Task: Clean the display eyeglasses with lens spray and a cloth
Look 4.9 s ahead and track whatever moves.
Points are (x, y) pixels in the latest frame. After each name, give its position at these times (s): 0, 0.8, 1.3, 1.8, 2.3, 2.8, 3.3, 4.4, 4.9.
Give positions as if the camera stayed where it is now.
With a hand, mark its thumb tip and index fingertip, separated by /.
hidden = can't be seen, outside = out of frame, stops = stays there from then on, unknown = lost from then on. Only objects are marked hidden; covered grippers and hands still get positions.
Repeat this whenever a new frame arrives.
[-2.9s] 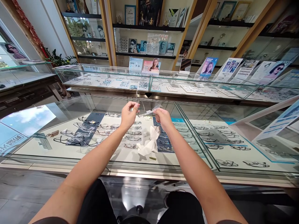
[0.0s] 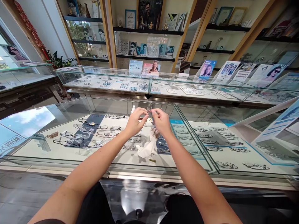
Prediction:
thin metal-framed eyeglasses: (149, 113) (147, 113) (148, 113) (149, 113) (150, 113) (151, 112) (150, 113) (152, 109) (154, 108)
small white spray bottle: (133, 110) (133, 110) (133, 110) (133, 110) (135, 112) (138, 107) (137, 113) (143, 117) (140, 113)
left hand: (149, 115)/(148, 117) (148, 114)/(147, 116) (148, 114)/(148, 115) (142, 110)/(142, 112) (139, 117)/(139, 110) (143, 108)/(138, 100) (134, 100)/(140, 113) (148, 114)/(143, 120) (142, 116)/(142, 115)
right hand: (152, 111)/(149, 113) (145, 117)/(144, 114) (144, 117)/(144, 117) (146, 115)/(145, 116) (148, 113)/(146, 115) (148, 112)/(147, 113) (149, 113)/(147, 115) (151, 110)/(149, 113) (154, 108)/(151, 110)

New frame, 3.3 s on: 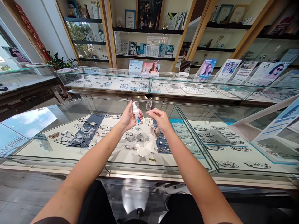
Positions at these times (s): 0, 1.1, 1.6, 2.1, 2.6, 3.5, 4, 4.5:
thin metal-framed eyeglasses: (149, 112) (151, 109) (154, 107) (155, 107) (159, 106) (158, 106) (159, 107) (152, 111)
small white spray bottle: (136, 113) (141, 116) (139, 113) stops
white cleaning cloth: (148, 144) (148, 144) (148, 144) (148, 144) (149, 142) (145, 132) (144, 116) (141, 118)
left hand: (133, 99)/(140, 112) (147, 114)/(143, 119) (142, 115)/(142, 115) (139, 120)/(139, 113) (152, 138)/(149, 134) (151, 117)/(147, 122) (142, 109)/(140, 113) (142, 109)/(141, 113)
right hand: (148, 112)/(146, 114) (151, 110)/(148, 113) (153, 108)/(150, 110) (154, 107)/(151, 109) (159, 105)/(157, 106) (158, 105)/(157, 107) (162, 105)/(160, 107) (156, 111)/(154, 115)

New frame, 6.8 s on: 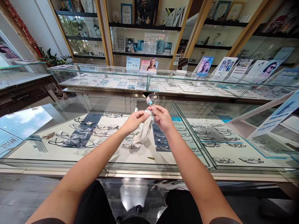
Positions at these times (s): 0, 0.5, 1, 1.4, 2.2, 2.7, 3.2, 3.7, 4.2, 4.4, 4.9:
thin metal-framed eyeglasses: (151, 106) (151, 105) (152, 105) (152, 103) (150, 103) (152, 103) (145, 113) (146, 115) (144, 116) (143, 117) (146, 115)
white cleaning cloth: (144, 128) (144, 126) (147, 124) (148, 122) (146, 129) (146, 131) (141, 127) (139, 121) (137, 119) (136, 119) (139, 118)
left hand: (152, 113)/(149, 118) (151, 115)/(151, 116) (152, 116)/(153, 118) (154, 120)/(154, 118) (151, 116)/(151, 116) (146, 108)/(146, 117) (138, 102)/(141, 113) (145, 108)/(143, 108) (146, 110)/(144, 107) (145, 108)/(142, 109) (145, 109)/(145, 108)
right hand: (152, 108)/(149, 110) (152, 108)/(149, 110) (152, 108)/(148, 109) (153, 108)/(149, 110) (150, 108)/(146, 108) (151, 107)/(147, 109) (146, 113)/(144, 118) (145, 112)/(144, 118) (143, 114)/(142, 121) (141, 117)/(141, 123) (146, 112)/(144, 118)

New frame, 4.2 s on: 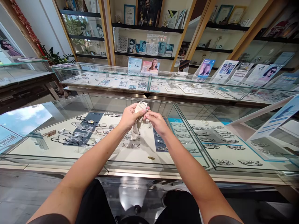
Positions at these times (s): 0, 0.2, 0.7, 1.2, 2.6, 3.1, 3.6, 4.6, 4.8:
thin metal-framed eyeglasses: (146, 116) (144, 116) (147, 115) (144, 117) (148, 109) (147, 108) (148, 113) (146, 106) (147, 102)
white cleaning cloth: (138, 118) (138, 119) (141, 118) (139, 116) (139, 119) (134, 111) (139, 115) (129, 111) (127, 106)
left hand: (148, 110)/(146, 107) (147, 108)/(144, 109) (147, 109)/(147, 108) (149, 111)/(142, 113) (138, 100)/(139, 106) (144, 107)/(139, 106) (152, 116)/(149, 103) (144, 109)/(131, 98) (144, 103)/(130, 94)
right hand: (145, 114)/(144, 120) (143, 116)/(142, 122) (147, 112)/(146, 118) (143, 116)/(142, 123) (154, 110)/(153, 115) (157, 111)/(159, 117) (154, 115)/(155, 121) (150, 112)/(160, 104) (152, 106)/(162, 97)

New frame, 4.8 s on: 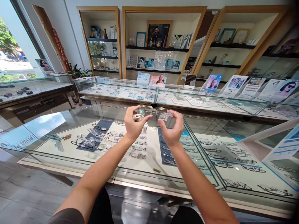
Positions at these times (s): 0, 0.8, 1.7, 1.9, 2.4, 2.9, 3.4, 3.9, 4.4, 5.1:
thin metal-framed eyeglasses: (155, 114) (164, 85) (164, 84) (164, 83) (164, 82) stops
white cleaning cloth: (137, 117) (142, 93) (141, 93) (140, 93) (141, 94) (140, 93) stops
left hand: (152, 115)/(140, 107) (159, 89)/(148, 75) (157, 88)/(147, 76) (156, 89)/(146, 75) (157, 89)/(145, 73) (157, 88)/(146, 75) (156, 88)/(146, 75) (157, 88)/(148, 73) stops
right hand: (159, 119)/(169, 111) (173, 94)/(187, 79) (172, 94)/(186, 81) (172, 94)/(187, 80) (172, 94)/(189, 78) stops

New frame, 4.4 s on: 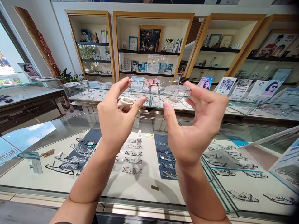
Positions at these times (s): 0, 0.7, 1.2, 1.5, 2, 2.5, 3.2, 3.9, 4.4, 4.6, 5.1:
left hand: (149, 96)/(136, 79) (149, 96)/(134, 79) (150, 96)/(134, 78) (149, 96)/(136, 78) (149, 96)/(133, 78) (149, 97)/(134, 79) (147, 98)/(133, 79) (149, 97)/(132, 79) (148, 97)/(127, 75) (150, 97)/(126, 73) (149, 95)/(131, 71)
right hand: (166, 106)/(188, 85) (166, 106)/(187, 85) (167, 107)/(187, 85) (166, 107)/(188, 86) (166, 107)/(187, 86) (165, 107)/(186, 85) (166, 106)/(185, 86) (163, 105)/(183, 88) (166, 103)/(183, 87) (168, 104)/(189, 85) (183, 102)/(200, 81)

